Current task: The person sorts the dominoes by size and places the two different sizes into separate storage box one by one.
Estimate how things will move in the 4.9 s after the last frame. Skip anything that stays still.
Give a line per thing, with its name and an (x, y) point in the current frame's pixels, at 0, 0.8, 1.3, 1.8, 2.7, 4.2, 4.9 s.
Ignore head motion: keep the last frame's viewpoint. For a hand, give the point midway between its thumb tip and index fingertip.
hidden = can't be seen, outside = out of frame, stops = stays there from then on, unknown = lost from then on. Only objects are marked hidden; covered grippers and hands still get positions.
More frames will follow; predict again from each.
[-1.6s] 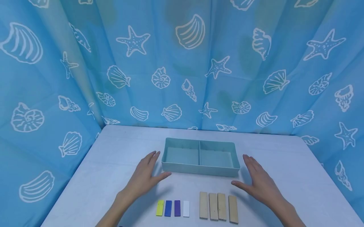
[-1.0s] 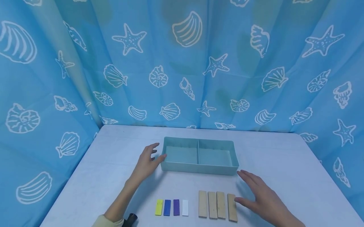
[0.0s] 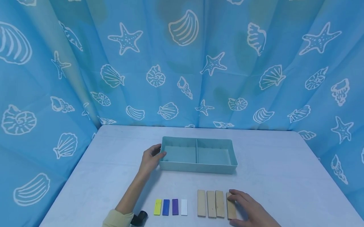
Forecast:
plain wooden domino: (231, 206) (233, 205) (232, 183) (211, 150) (201, 157) stops
right hand: (228, 204) (229, 203) (230, 183) (210, 151) (201, 156) (202, 152) (225, 178)

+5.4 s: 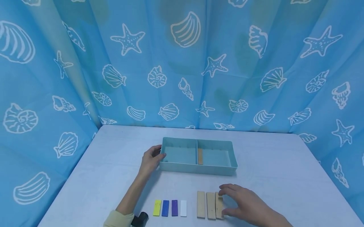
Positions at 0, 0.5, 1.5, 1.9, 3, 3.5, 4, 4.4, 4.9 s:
plain wooden domino: (219, 206) (219, 206) (219, 205) (222, 201) (210, 152) (205, 158) stops
right hand: (220, 201) (217, 206) (217, 205) (220, 201) (210, 153) (206, 156) stops

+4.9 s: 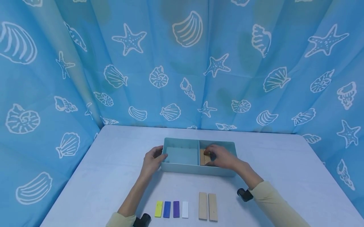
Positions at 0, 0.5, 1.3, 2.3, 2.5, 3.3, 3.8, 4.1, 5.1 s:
plain wooden domino: (213, 207) (213, 207) (213, 207) (213, 207) (213, 207) (213, 208) (213, 208) (213, 208) (217, 157)
right hand: (206, 157) (206, 155) (211, 160) (213, 197) (212, 200) (210, 206) (209, 206) (210, 206) (216, 159)

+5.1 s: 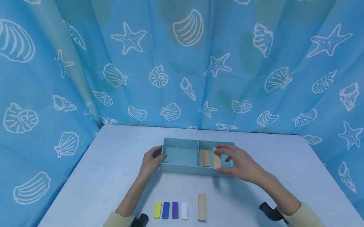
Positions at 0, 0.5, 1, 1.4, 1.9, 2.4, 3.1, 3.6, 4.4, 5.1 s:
plain wooden domino: (217, 158) (207, 156) (203, 159) stops
right hand: (216, 160) (206, 154) (202, 158) (202, 158) (202, 158) (202, 158) (204, 156) (209, 156) (215, 184) (204, 207)

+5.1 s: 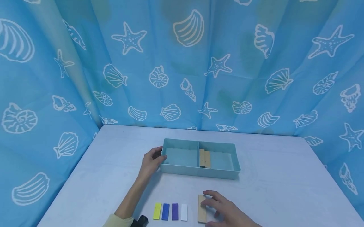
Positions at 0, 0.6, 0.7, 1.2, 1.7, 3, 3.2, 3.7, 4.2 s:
plain wooden domino: (202, 209) (202, 209) (202, 209) (201, 209) (201, 208) (217, 188) (220, 170) (214, 153) (209, 158)
right hand: (204, 209) (202, 210) (202, 210) (201, 210) (201, 211) (217, 192) (221, 175) (215, 157) (210, 160)

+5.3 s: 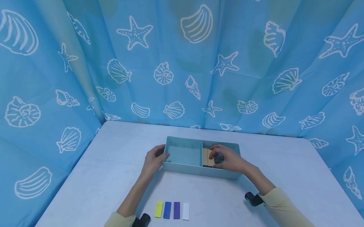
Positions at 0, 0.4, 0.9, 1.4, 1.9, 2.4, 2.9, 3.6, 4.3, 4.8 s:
left hand: (171, 148) (171, 148) (171, 148) (172, 148) (172, 142) (177, 155) (179, 191) (172, 211) (165, 209) (166, 209)
right hand: (213, 161) (213, 161) (213, 161) (212, 159) (218, 151) (232, 139) (238, 143) (240, 147) stops

